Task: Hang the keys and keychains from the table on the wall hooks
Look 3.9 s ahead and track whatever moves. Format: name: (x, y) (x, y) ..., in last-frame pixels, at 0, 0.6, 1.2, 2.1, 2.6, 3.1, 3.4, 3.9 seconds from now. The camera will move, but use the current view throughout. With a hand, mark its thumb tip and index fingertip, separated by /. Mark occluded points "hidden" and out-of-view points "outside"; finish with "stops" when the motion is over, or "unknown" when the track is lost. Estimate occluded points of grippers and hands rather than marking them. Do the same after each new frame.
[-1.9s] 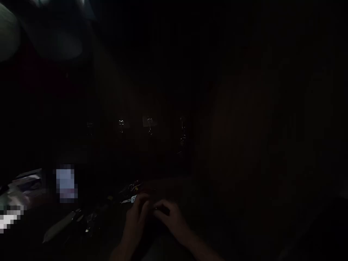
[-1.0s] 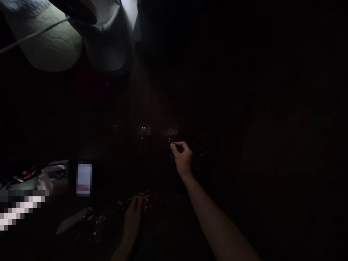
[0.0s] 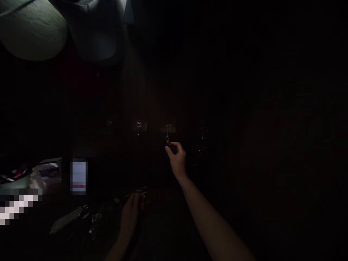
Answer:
keyring with pink tag: hidden hidden outside outside outside (153, 242) (159, 238) (161, 228)
left hand: (139, 193)/(143, 197) (139, 194)/(142, 198) (138, 196)/(143, 200) (126, 199)/(127, 197) (135, 204)/(139, 201) (156, 222)/(161, 220) (160, 220)/(162, 222) (154, 211)/(159, 208)
right hand: (167, 147)/(168, 145) (168, 161)/(169, 157) (170, 188)/(168, 185) (170, 220)/(165, 217) (147, 257)/(138, 250) (162, 221)/(159, 209) (163, 214)/(162, 206) (165, 213)/(165, 215)

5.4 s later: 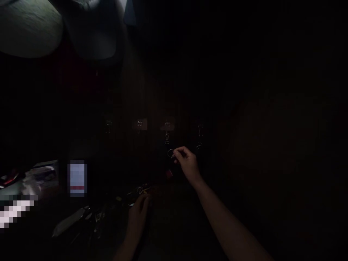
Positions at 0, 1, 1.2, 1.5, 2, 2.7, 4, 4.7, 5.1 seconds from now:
keyring with pink tag: (170, 170) (165, 156) stops
metal keyring with dark key: (200, 146) (200, 146) (200, 146) (200, 146) (199, 148) (198, 150) (168, 150) stops
left hand: (149, 198)/(151, 196) (150, 195)/(152, 195) (149, 196)/(152, 195) (149, 197)/(151, 197) (151, 197)/(151, 198) (151, 197)/(152, 198) (150, 198)/(152, 201) (150, 198)/(152, 200) (141, 195)/(142, 190)
right hand: (174, 151)/(174, 153) (170, 139)/(170, 141) (170, 143)/(170, 144) (172, 150)/(172, 151) (194, 151)/(193, 153) (201, 144)/(202, 143) (170, 140)/(172, 139) (169, 148)/(170, 147) (171, 174)/(169, 172)

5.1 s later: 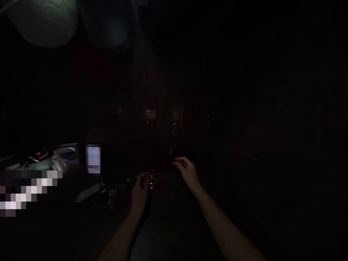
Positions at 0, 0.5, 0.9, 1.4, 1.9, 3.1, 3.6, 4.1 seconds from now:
key with yellow cord: hidden hidden (149, 176) (158, 184) (156, 190) stops
silver key with red cord: hidden (150, 187) (169, 191) (177, 185) hidden hidden hidden hidden
left hand: (148, 178)/(148, 174) (137, 181)/(141, 172) (148, 188)/(151, 179) (151, 220)/(160, 196) (140, 189)/(148, 186) (143, 175)/(146, 170) (150, 180)/(156, 175) (158, 178)/(160, 176)
right hand: (176, 162)/(175, 160) (162, 191)/(155, 184) (178, 186)/(177, 190) (183, 184)/(183, 182) (165, 185)/(160, 181) (160, 186)/(158, 185) (164, 178)/(166, 174) (158, 178)/(163, 180)

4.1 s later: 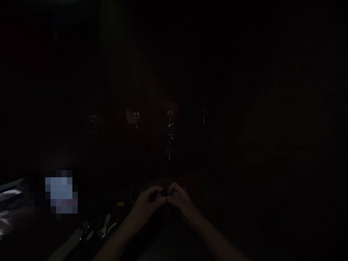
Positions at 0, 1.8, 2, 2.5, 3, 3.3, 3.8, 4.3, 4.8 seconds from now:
keyring with black fob: (165, 194) (204, 141) (204, 143) (203, 139) stops
key with yellow cord: (160, 205) (160, 205) (160, 205) (160, 205) (160, 205) (161, 203) (169, 200) (176, 202) (170, 201)
left hand: (165, 196)/(165, 192) (136, 211)/(141, 199) (139, 209)/(142, 201) (143, 211)/(147, 205) (143, 213)/(145, 198) (141, 210)/(142, 197) (125, 206)/(130, 189) (171, 208)/(169, 192) (175, 204)/(176, 204)
right hand: (166, 197)/(170, 195) (205, 132)/(205, 135) (203, 137)/(203, 139) (202, 153)/(202, 152) (175, 201)/(169, 198) (173, 215)/(164, 212) (179, 200)/(174, 202) (180, 196)/(177, 191) (182, 194)/(176, 189)

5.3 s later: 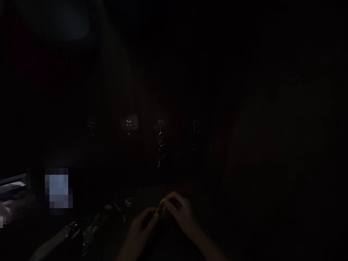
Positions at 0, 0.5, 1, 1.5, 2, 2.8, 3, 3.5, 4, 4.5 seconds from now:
key with yellow cord: (160, 207) (189, 164) (199, 137) (196, 140) stops
silver key with red cord: (169, 200) (169, 200) (169, 200) (169, 200) (169, 200) (169, 200) (169, 200) (173, 204) (185, 203) (185, 204)
left hand: (158, 216)/(162, 211) (148, 210)/(149, 204) (142, 206)/(143, 201) (143, 205)/(144, 200) (143, 206)/(145, 201) (145, 209)/(146, 205) (144, 210)/(147, 206) (164, 239)/(170, 214) (162, 236)/(165, 218) (162, 235)/(168, 214)
right hand: (164, 202)/(164, 206) (190, 158)/(190, 159) (202, 130)/(201, 131) (199, 131)/(197, 133) (197, 135)/(198, 135) (195, 158)/(195, 147) (193, 170)/(190, 159) (179, 205)/(170, 199) (194, 194)/(188, 191) (173, 221)/(162, 218)

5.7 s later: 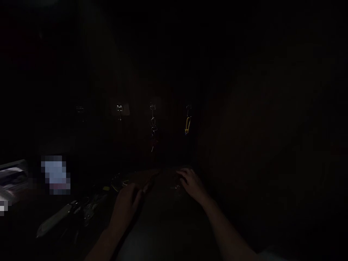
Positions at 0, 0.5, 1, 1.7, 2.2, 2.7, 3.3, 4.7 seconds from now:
silver key with red cord: (177, 183) (181, 178) (186, 145) (187, 125) (185, 130) stops
key bunch with red cord: (146, 188) (142, 194) (142, 194) (141, 193) (141, 194) (141, 195) (141, 197) (147, 180)
left hand: (141, 191)/(141, 192) (136, 187)/(137, 183) (137, 188)/(141, 183) (138, 187)/(143, 185) (135, 189)/(141, 189) (136, 188)/(141, 182) (139, 189)/(141, 190) (141, 188)/(144, 186)
right hand: (183, 178)/(176, 173) (181, 171)/(178, 171) (189, 133)/(186, 133) (189, 110)/(191, 110) (190, 122)/(190, 118) (163, 166)/(157, 167) (152, 193)/(143, 190) (162, 165)/(159, 166)

